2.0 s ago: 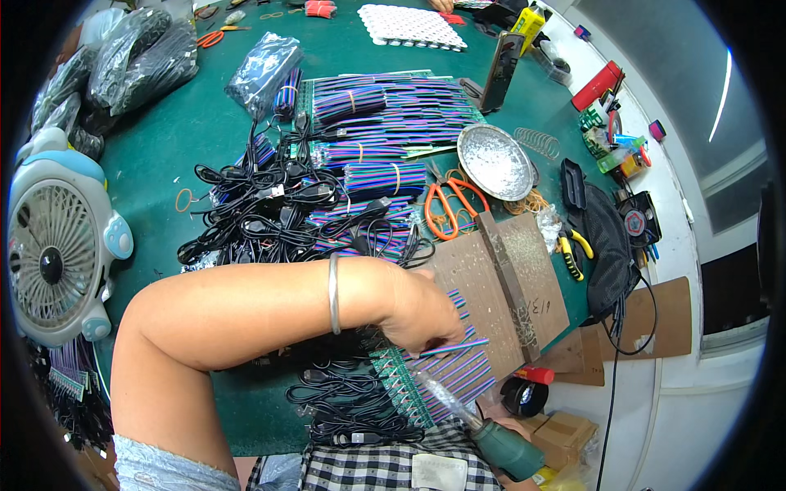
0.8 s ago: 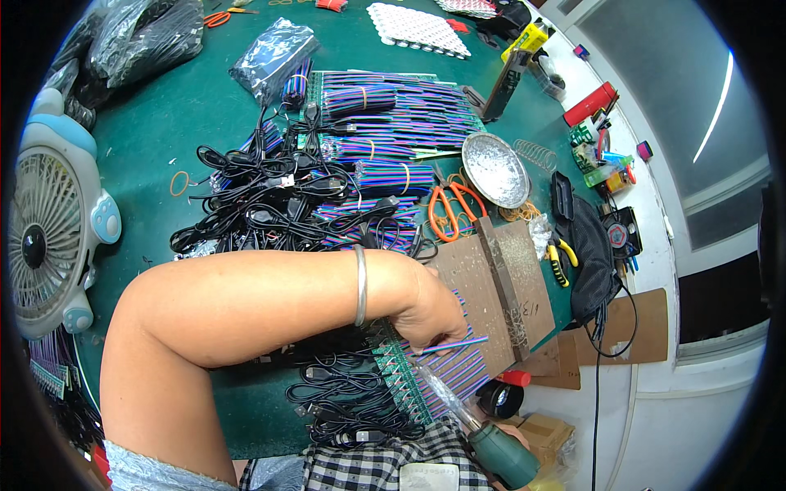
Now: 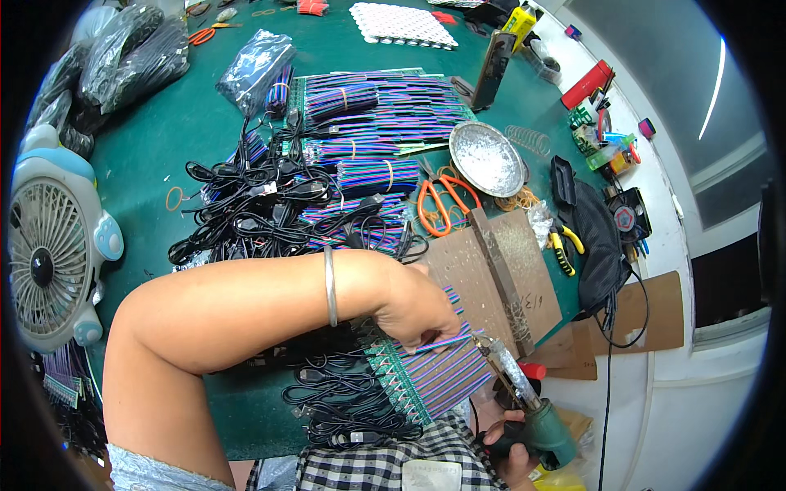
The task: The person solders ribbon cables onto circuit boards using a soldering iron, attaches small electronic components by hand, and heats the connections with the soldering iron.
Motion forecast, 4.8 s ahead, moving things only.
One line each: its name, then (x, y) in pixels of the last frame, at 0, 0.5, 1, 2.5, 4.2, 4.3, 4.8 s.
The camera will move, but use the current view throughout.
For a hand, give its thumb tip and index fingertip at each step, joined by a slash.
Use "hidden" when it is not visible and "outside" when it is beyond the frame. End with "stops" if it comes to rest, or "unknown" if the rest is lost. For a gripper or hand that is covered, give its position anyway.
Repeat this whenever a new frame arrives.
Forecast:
green soldering gun: (544, 427) (545, 412) (543, 403) (545, 408) (570, 367) (567, 365) (567, 378)
narrow circuit board strip with cables: (395, 378) (395, 380) (395, 371) (393, 386) hidden hidden (69, 390)
left hand: (411, 353)/(427, 346) (416, 331)/(439, 320) (362, 372)/(382, 358) (389, 430)/(400, 420) unknown
right hand: (513, 445)/(507, 410) (524, 431)/(515, 401) (526, 423)/(515, 395) (525, 428)/(524, 400) (554, 379)/(536, 355) (554, 377)/(535, 352) (550, 392)/(532, 371)

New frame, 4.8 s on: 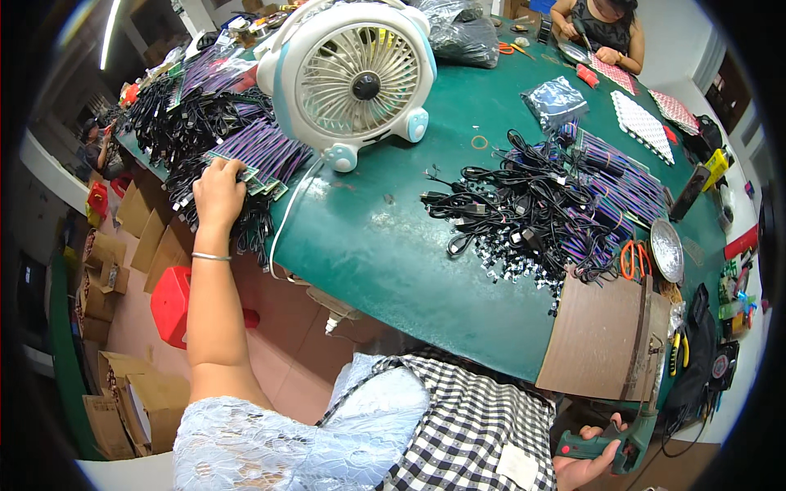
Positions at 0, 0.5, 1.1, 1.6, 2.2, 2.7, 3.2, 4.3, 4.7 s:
green soldering gun: (634, 437) (649, 401) (646, 410) (643, 443) (609, 405) (661, 385) (641, 389) (666, 394) (659, 395)
large circuit board panel with ribbon cables: (618, 174) (618, 174) (618, 174) (605, 176) (632, 116) (575, 305) (578, 344) (596, 338) (596, 338)
left hand: (237, 182)/(241, 168) (286, 175)/(297, 152) (597, 142)/(603, 132) (575, 144)/(574, 123) (609, 63)/(614, 58) (546, 226)/(559, 216) (573, 293)/(585, 277) (539, 345)/(569, 321) (501, 240)/(526, 236)
right hand: (619, 440)/(615, 421) (636, 406)/(637, 387) (631, 418)/(635, 401) (627, 425)/(629, 423) (605, 404)/(628, 405) (648, 392)/(678, 387) (631, 398)/(653, 395) (647, 400)/(649, 385) (641, 402)/(642, 386)

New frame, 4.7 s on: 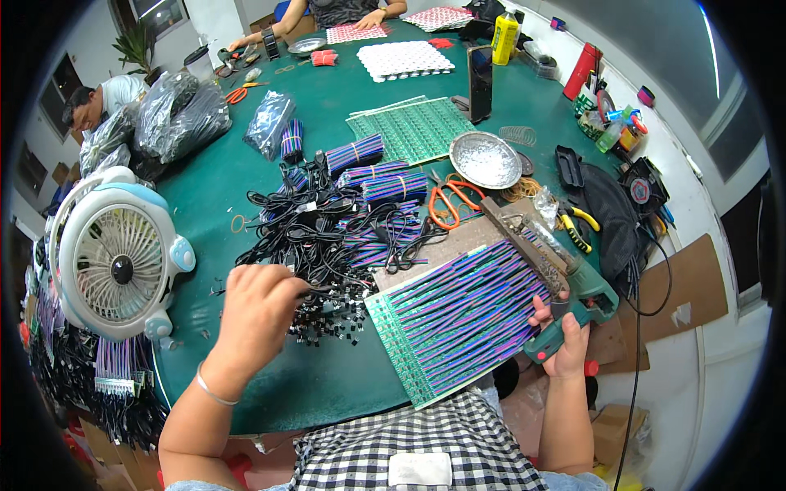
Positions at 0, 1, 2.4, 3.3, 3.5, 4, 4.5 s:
green soldering gun: (587, 288) (553, 339) (479, 335) (460, 324) (458, 322) (506, 339) (523, 367)
tiny electronic component: hidden hidden (427, 371) (418, 367) (420, 366) (384, 327) (379, 299)
left hand: (294, 306)/(307, 291) (327, 356)/(321, 348) (424, 380)/(419, 367) (411, 374)/(408, 367) (413, 373)/(409, 366) (374, 336)/(368, 330) (367, 308)/(366, 300)
right hand: (569, 314)/(562, 292) (538, 376)/(526, 344) (430, 374)/(435, 360) (428, 368)/(431, 350) (427, 366)/(431, 349) (454, 374)/(457, 357) (487, 394)/(486, 376)

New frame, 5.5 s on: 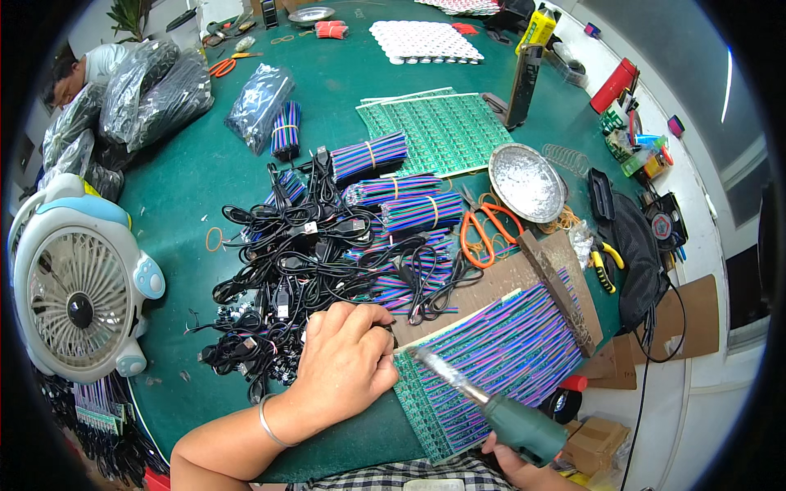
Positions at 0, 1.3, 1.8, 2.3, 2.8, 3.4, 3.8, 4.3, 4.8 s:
green soldering gun: (518, 425) (511, 427) (517, 426) (539, 408) (559, 390) (552, 387) (545, 390) (521, 393) (503, 400)
left hand: (384, 361)/(382, 353) (374, 373)/(386, 364) (376, 372)/(387, 361) (372, 376)/(386, 359) (366, 361)/(373, 352) (317, 381)/(316, 369) (309, 363)/(314, 357) (414, 440)/(435, 423) (438, 447)/(444, 438)
right hand: (491, 449)/(494, 432) (490, 450)/(490, 425) (490, 449)/(491, 424) (511, 439)/(514, 402) (540, 421)/(540, 388) (529, 421)/(529, 384) (528, 423)/(521, 392) (484, 433)/(469, 428) (452, 440)/(455, 426)

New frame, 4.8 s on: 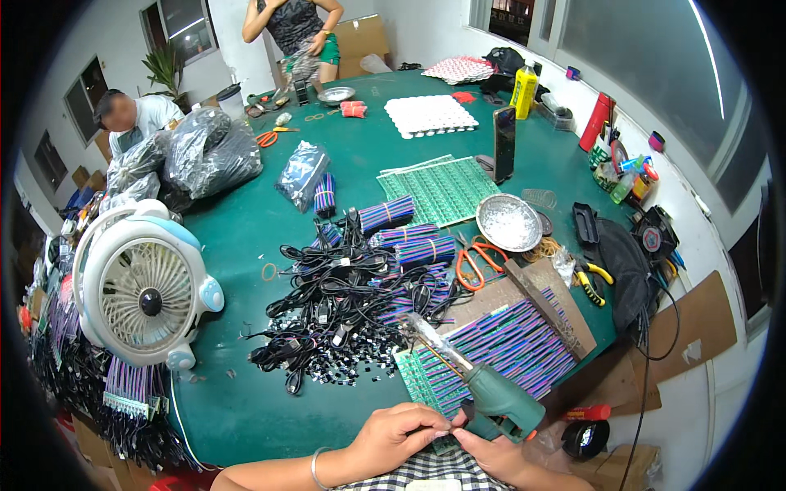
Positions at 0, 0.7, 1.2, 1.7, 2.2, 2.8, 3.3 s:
green soldering gun: (499, 396) (494, 399) (502, 378) (543, 355) (546, 358) (554, 354) (554, 363)
left hand: (440, 433)/(446, 425) (453, 439)/(450, 430) (452, 436)/(456, 425) (427, 430)/(429, 420) (427, 429)/(427, 420) (431, 423)/(433, 414) (413, 416)/(413, 409)
right hand: (455, 433)/(458, 421) (456, 433)/(457, 418) (462, 425)/(460, 418) (514, 393)/(521, 360) (515, 396)/(525, 360) (518, 388)/(516, 373) (520, 399)/(528, 363)

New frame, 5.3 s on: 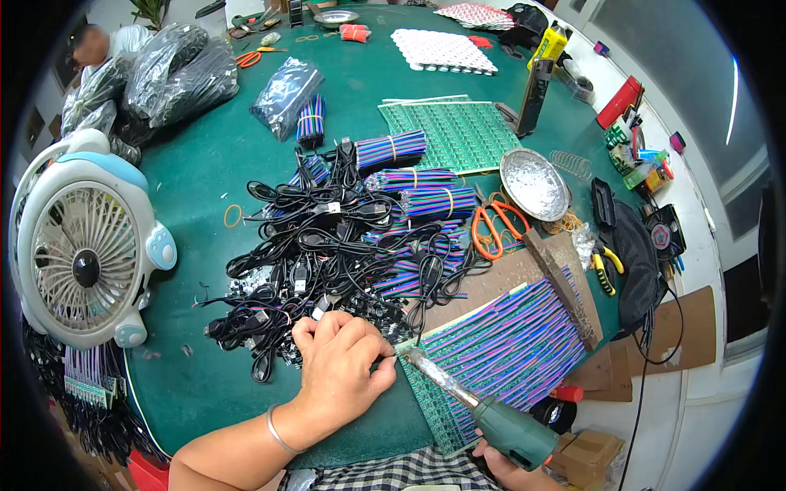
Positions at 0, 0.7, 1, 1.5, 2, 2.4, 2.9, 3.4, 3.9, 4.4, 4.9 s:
green soldering gun: (508, 428) (506, 429) (537, 424) (628, 261) (590, 353) (600, 372) (575, 363) (518, 379) (529, 378) (518, 386) (517, 383)
left hand: (384, 362)/(382, 358) (384, 361)/(379, 357) (388, 359)/(385, 355) (358, 351)/(361, 338) (335, 338)/(335, 332) (323, 343)/(321, 335) (335, 332)/(341, 319) (476, 446)/(489, 427) (460, 447)/(469, 437) (456, 450)/(459, 446) (465, 447)/(471, 438)
right hand: (477, 452)/(482, 443) (478, 450)/(484, 442) (501, 443)/(509, 418) (604, 292)/(608, 271) (570, 390)/(578, 348) (578, 408)/(578, 366) (552, 403)/(536, 373) (463, 429)/(460, 408) (472, 422)/(473, 409) (464, 425)/(464, 412) (466, 424)/(462, 413)

